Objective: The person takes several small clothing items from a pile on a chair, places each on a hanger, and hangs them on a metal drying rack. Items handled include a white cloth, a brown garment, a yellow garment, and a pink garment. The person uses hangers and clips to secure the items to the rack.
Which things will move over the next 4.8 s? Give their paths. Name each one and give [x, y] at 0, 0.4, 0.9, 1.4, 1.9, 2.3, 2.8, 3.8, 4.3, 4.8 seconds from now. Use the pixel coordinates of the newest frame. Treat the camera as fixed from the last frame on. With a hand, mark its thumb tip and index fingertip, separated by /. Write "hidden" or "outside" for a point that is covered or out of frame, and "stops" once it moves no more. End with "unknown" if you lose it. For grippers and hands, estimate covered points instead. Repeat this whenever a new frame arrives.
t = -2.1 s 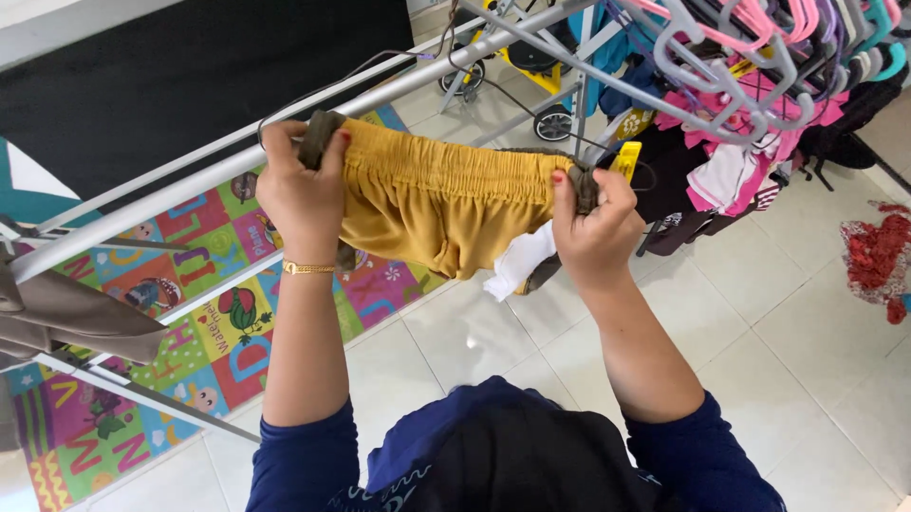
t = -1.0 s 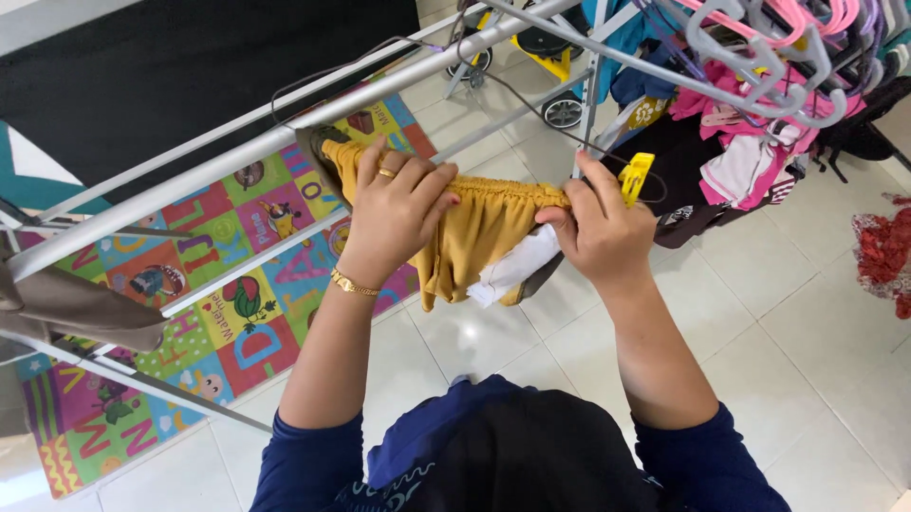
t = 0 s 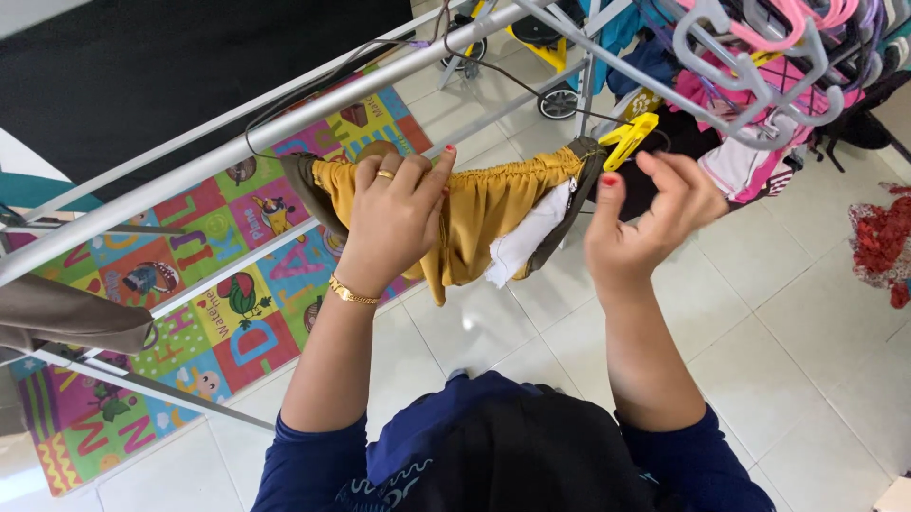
mustard yellow shorts: [458, 213] [452, 223] [453, 228] [453, 223] [447, 235] [446, 221] [482, 205] [380, 331] [331, 244] [199, 101]
thin dark wire hanger: [455, 57] [457, 53] [460, 50] [465, 46] [466, 42] [464, 49] [479, 5] [422, 194] [465, 119] outside
yellow clothespin: [628, 139] [622, 129] [606, 159] [485, 177] [480, 164] [475, 150] [475, 150] [475, 150] [475, 150] hidden
left hand: [447, 184]/[451, 158] [444, 182]/[438, 171] [444, 177]/[436, 167] [446, 176]/[443, 165] [430, 178]/[433, 181] [433, 169]/[439, 173] [432, 132]/[447, 136] [445, 339]/[407, 355] [290, 312]/[227, 339] [142, 126]/[49, 128]
right hand: [605, 171]/[643, 158] [600, 144]/[617, 153] [598, 178]/[608, 178] [494, 180]/[478, 151] [474, 175]/[428, 125] [482, 165]/[484, 111] [622, 113]/[607, 121] [526, 245]/[522, 268] [501, 152]/[498, 170] outside/[378, 18]

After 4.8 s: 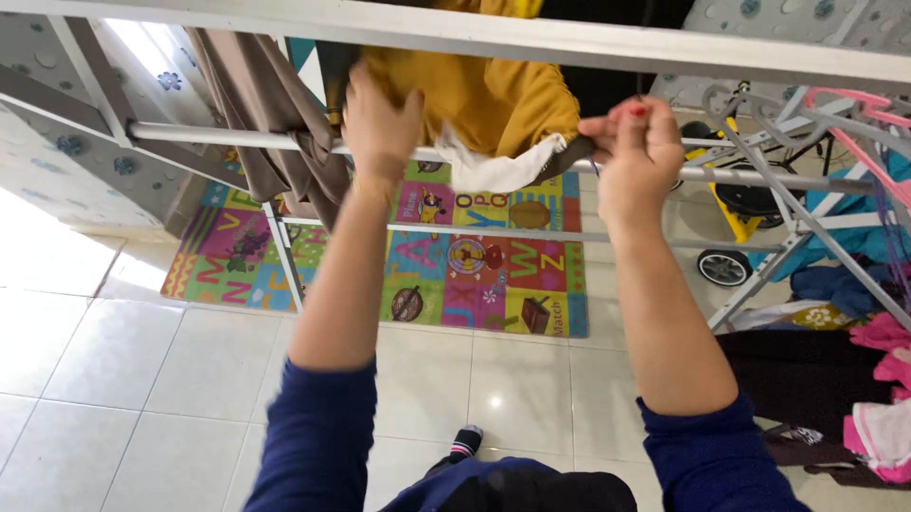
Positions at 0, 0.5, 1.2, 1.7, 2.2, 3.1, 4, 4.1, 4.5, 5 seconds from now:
mustard yellow shorts: [470, 107] [420, 133] [381, 128] [425, 178] stops
left hand: [414, 98]/[366, 71] [408, 274]/[393, 264] [413, 294]/[403, 287] [473, 339]/[468, 320] [523, 384]/[532, 363] outside outside outside outside outside
right hand: [635, 106]/[616, 116] [484, 13]/[476, 18] [416, 17]/outside [553, 309]/[553, 311] [609, 438]/[612, 433] outside outside outside outside outside

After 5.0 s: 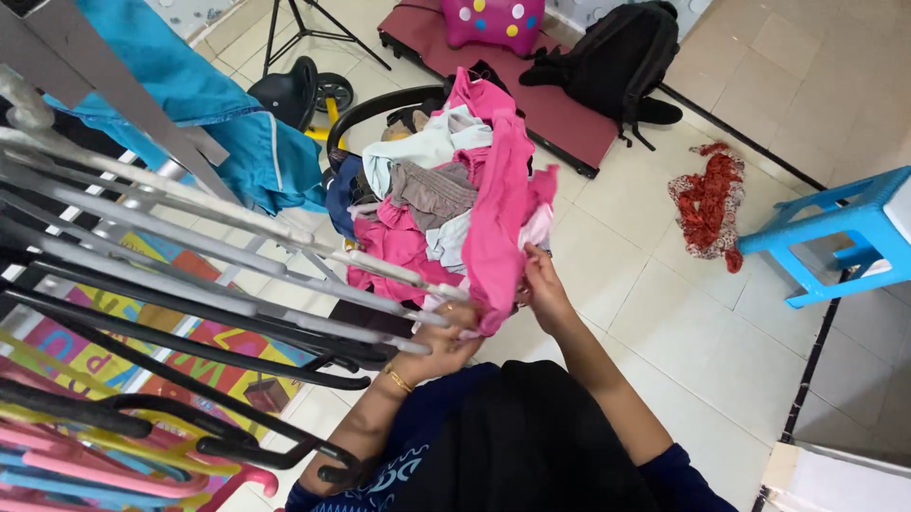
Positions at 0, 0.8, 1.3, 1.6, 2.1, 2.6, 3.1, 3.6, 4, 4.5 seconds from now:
pink and white ruffled garment: [501, 213] [524, 273] [505, 346] [493, 412] [484, 422] [468, 492] [348, 464] outside outside outside
left hand: [481, 333]/[472, 333] [495, 356]/[501, 348] [512, 384]/[520, 376] [523, 430]/[517, 422] [438, 457]/[419, 417] [471, 509]/[491, 489] outside outside outside outside
right hand: [526, 264]/[527, 247] [535, 311]/[548, 280] [528, 372]/[546, 334] [529, 406]/[530, 404] [568, 442]/[570, 441] [495, 480]/[496, 473] [406, 491]/[402, 483] [373, 494]/[356, 490] outside outside

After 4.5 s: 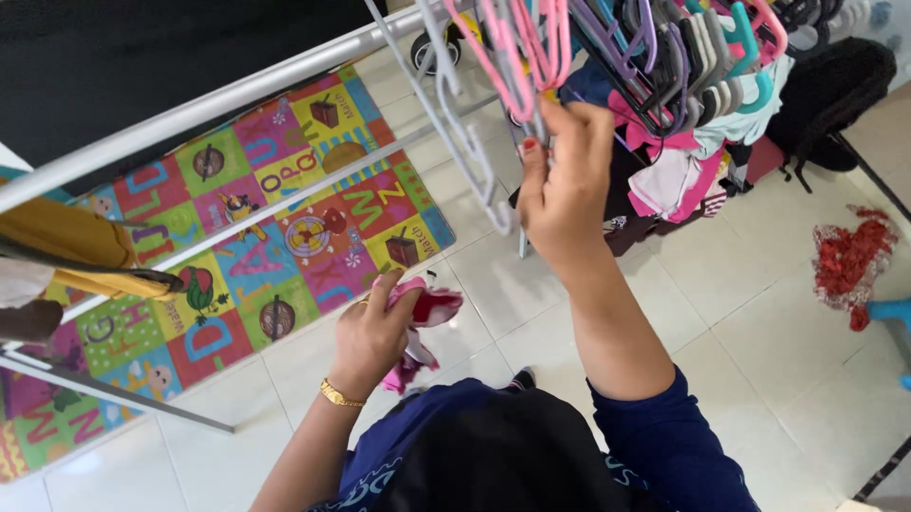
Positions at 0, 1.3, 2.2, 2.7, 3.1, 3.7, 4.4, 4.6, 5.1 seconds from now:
pink and white ruffled garment: [420, 320] [428, 320] [387, 322] [368, 340] [365, 346] [363, 353] [381, 338] [406, 330] [501, 304]
purple wire hanger with yellow peg: [548, 107] [588, 176] [555, 266] [463, 294] [405, 237] [342, 87] [328, 19] stops
left hand: [389, 306]/[413, 290] [398, 293]/[416, 281] [365, 304]/[379, 281] [342, 314]/[357, 294] [340, 324]/[354, 304] [340, 331]/[354, 308] [360, 316]/[372, 296] [390, 307]/[402, 287] [483, 278]/[497, 267]
right hand: [542, 140]/[544, 101] [604, 271]/[631, 265] [561, 360]/[553, 350] [501, 368]/[497, 358] [468, 312]/[461, 299] [439, 159]/[426, 136] [588, 154]/[592, 140] [692, 142]/[693, 133] [829, 83]/[828, 67]

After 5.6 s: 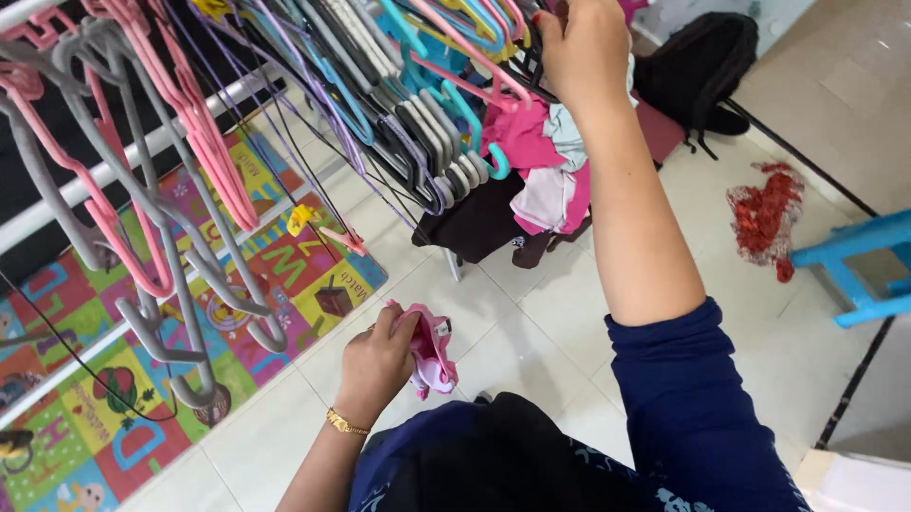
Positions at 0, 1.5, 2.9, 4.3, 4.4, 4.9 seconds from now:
pink and white ruffled garment: [430, 348] [410, 338] [323, 387] [263, 424] [261, 420] [241, 416]
black plastic hanger: [541, 36] [511, 332] [348, 402] [237, 387] [230, 385] [220, 390]
left hand: [399, 341]/[411, 320] [387, 320]/[402, 293] [246, 364]/[258, 335] [149, 403]/[139, 401] [142, 405]/[131, 401] [106, 430]/[92, 421]
right hand: [544, 14]/[555, 4] [545, 370]/[527, 356] [385, 415]/[387, 408] [328, 408]/[334, 395] [328, 409]/[331, 395] [310, 388]/[319, 385]

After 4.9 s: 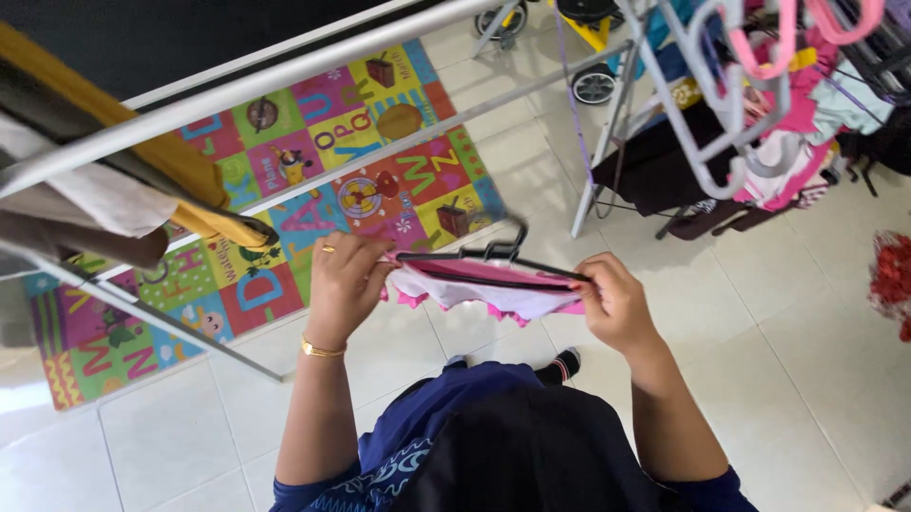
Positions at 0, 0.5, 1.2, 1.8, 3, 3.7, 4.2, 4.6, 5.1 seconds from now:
pink and white ruffled garment: [484, 289] [362, 284] [378, 144] outside [245, 47] [245, 47] hidden hidden hidden
black plastic hanger: [495, 256] [387, 226] outside hidden hidden hidden hidden hidden hidden
left hand: [397, 260]/[392, 248] [486, 331]/[403, 315] [280, 235]/[201, 240] [304, 118]/[207, 80] [392, 298]/[372, 287] [536, 310]/[533, 288] [705, 316]/[708, 293] [750, 302]/[748, 284] [777, 204]/[777, 184]
right hand: [569, 280]/[571, 280] [489, 280]/[492, 281] [522, 152]/[520, 162] outside [405, 182]/[414, 167] [692, 333]/[695, 322] [809, 348]/[816, 339] [842, 344]/[847, 334] [875, 234]/[899, 216]

